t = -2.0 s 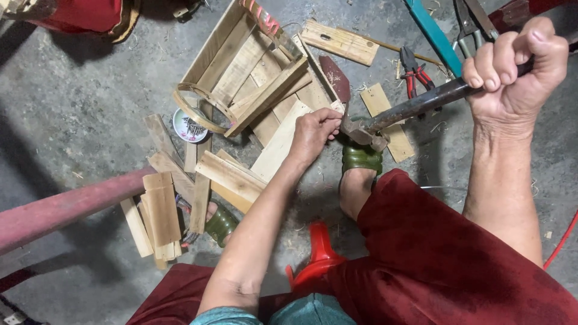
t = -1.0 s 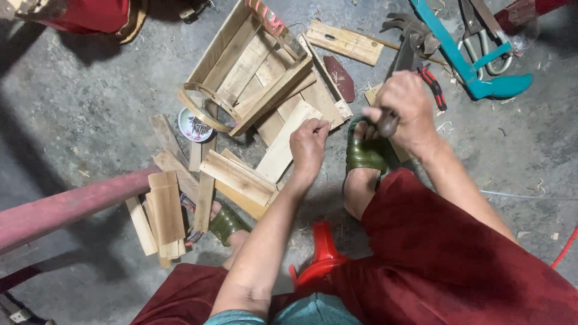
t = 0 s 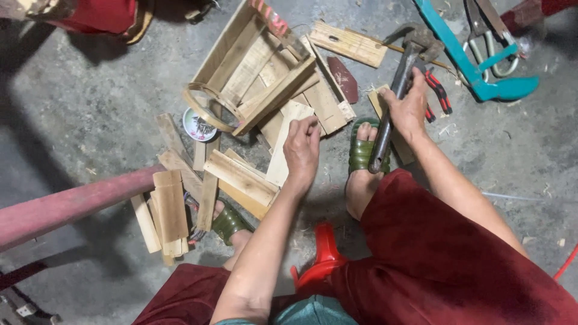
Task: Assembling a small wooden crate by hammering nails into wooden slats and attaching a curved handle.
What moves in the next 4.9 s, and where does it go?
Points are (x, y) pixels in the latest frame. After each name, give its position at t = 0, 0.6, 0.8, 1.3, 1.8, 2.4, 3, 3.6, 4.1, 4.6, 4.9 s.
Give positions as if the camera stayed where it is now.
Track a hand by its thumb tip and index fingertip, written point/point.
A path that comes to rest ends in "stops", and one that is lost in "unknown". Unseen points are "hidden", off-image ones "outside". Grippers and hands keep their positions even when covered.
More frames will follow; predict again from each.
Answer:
wooden slat crate with bamboo hoops: (252, 69) (252, 80) (254, 82) (262, 88) (270, 92) (278, 91) (276, 93) (281, 100) (278, 97) (275, 102) (276, 101)
left hand: (319, 129)/(317, 119) (209, 132)/(203, 119) (238, 117)/(228, 108) (244, 123)/(220, 109) (242, 120)/(218, 108) (260, 116)/(230, 105) (255, 124)/(230, 103) (256, 131)/(232, 110) (250, 125)/(236, 113) (245, 125)/(235, 109) (243, 121)/(234, 107)
right hand: (383, 93)/(414, 68) (309, 47)/(305, 34) (293, 55)/(297, 52) (308, 79)/(299, 61) (323, 86)/(322, 88) (324, 79)/(324, 64) (330, 79)/(327, 70) (327, 73)/(327, 64) (309, 67)/(320, 71) (310, 75)/(320, 77) (311, 75)/(321, 79)

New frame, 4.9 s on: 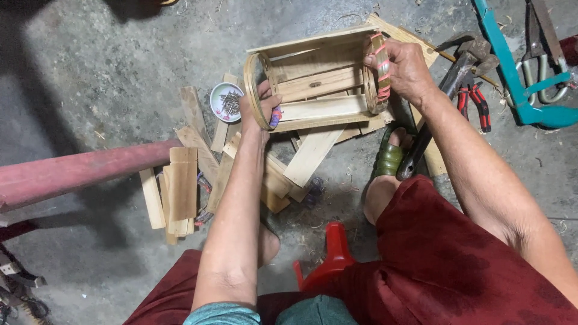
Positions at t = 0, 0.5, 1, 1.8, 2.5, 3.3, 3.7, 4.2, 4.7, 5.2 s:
wooden slat crate with bamboo hoops: (316, 83) (324, 80) (325, 76) (319, 68) (305, 77) (297, 76) (299, 72) (309, 84) (312, 82) (307, 91)
pale wide wooden slat: (312, 152) (312, 152) (312, 152) (312, 152) (312, 152) (312, 152) (313, 159) (312, 178) stops
left hand: (278, 100)/(270, 82) (280, 97)/(270, 76) (277, 89)/(271, 74) (269, 72)/(261, 64) (272, 75)/(260, 64) (270, 75)/(261, 63) (273, 75)/(263, 62) (277, 78)/(265, 66) (271, 77)/(266, 65) (267, 76)/(263, 68)
right hand: (364, 61)/(373, 67) (375, 72)/(378, 69) (370, 80)/(377, 76) (371, 86)/(373, 85) (367, 87)/(366, 90) (369, 121)/(373, 124) (345, 140)/(340, 139) (365, 94)/(365, 90) (365, 104)/(366, 103) (363, 101)/(365, 98)

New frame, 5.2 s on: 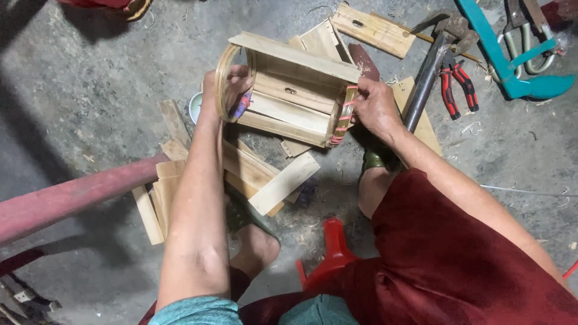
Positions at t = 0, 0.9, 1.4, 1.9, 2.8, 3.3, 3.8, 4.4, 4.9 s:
claw hammer with dark metal handle: (424, 81) (424, 81) (424, 81) (424, 81) (424, 78) (428, 74) (400, 114) (371, 129) (364, 123)
wooden slat crate with bamboo hoops: (287, 88) (287, 85) (283, 85) (279, 82) stops
left hand: (246, 77)/(241, 69) (201, 94)/(203, 96) (324, 107)/(322, 108) (320, 94)/(328, 104) (317, 98)/(320, 100) (320, 102)/(319, 104) stops
right hand: (344, 93)/(345, 89) (348, 91)/(347, 97) (347, 92)/(348, 98) (349, 91)/(348, 96) (429, 67)/(450, 41) (416, 91)/(438, 65) (408, 123)/(403, 118) (377, 140)/(377, 133) (365, 135)/(370, 130)

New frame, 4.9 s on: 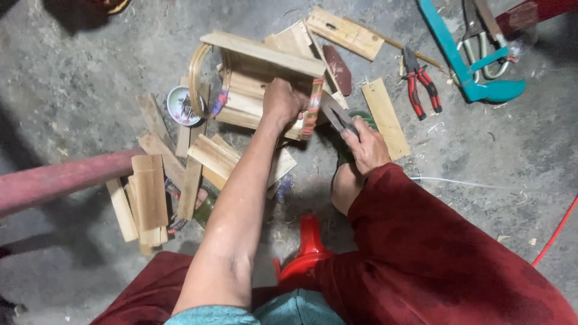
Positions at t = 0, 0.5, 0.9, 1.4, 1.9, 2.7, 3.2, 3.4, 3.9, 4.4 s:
claw hammer with dark metal handle: (343, 122) (350, 117) (354, 113) (345, 116) (347, 118) (391, 62) (349, 59) stops
right hand: (344, 133)/(349, 128) (346, 131)/(356, 144) (354, 125)/(356, 138) (341, 127)/(349, 136) (346, 133)/(350, 128) (390, 78)/(404, 72) (309, 31)/(295, 5) (311, 30)/(299, 16) (303, 22)/(300, 14) (280, 44)/(264, 29)

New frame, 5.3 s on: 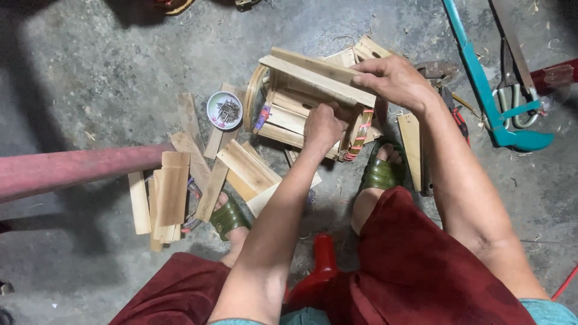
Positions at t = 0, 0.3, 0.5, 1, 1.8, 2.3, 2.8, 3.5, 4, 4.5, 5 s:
wooden slat crate with bamboo hoops: (309, 105) (304, 110) (300, 111) (305, 110) (318, 110) (317, 136) (322, 136) (328, 129) (346, 127) (337, 129) (334, 129)
left hand: (342, 127)/(336, 114) (336, 133)/(334, 134) (327, 139)/(329, 137) (304, 127)/(303, 127) (295, 43)/(300, 40) (285, 104)/(287, 89) (288, 118)/(281, 109) (289, 97)/(283, 89) (293, 99)/(288, 88) (287, 97)/(282, 87) (291, 99)/(280, 89)
right hand: (358, 82)/(350, 71) (366, 89)/(353, 79) (353, 96)/(350, 84) (352, 102)/(353, 99) (381, 104)/(375, 95) (384, 122)/(371, 106) (376, 122)/(374, 113) (375, 115)/(386, 114) (389, 105)/(395, 113) (387, 110)/(396, 97) (379, 118)/(381, 110)

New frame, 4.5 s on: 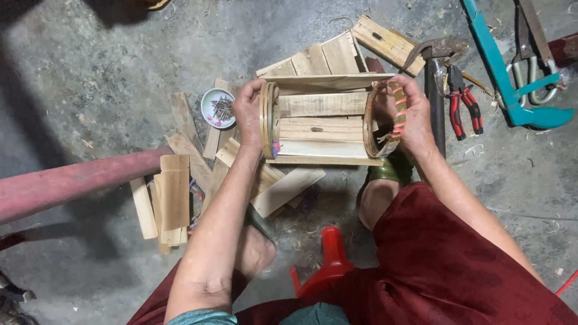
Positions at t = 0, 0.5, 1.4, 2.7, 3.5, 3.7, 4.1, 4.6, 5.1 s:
wooden slat crate with bamboo hoops: (329, 119) (326, 119) (327, 109) (305, 93) (306, 79) (300, 80) stops
left hand: (273, 89)/(267, 79) (278, 90)/(265, 81) (281, 82)/(272, 83) (251, 64)/(246, 55) (309, 150)/(319, 147) (349, 137)/(334, 136) (344, 119)/(347, 120) (349, 119)/(351, 120) (344, 121)/(349, 120)
right hand: (381, 95)/(389, 80) (372, 105)/(374, 96) (381, 89)/(379, 75) (365, 100)/(365, 93) (369, 99)/(366, 98) (360, 101)/(362, 100) (357, 97)/(360, 98) (359, 98)/(361, 100) (362, 113)/(365, 102)

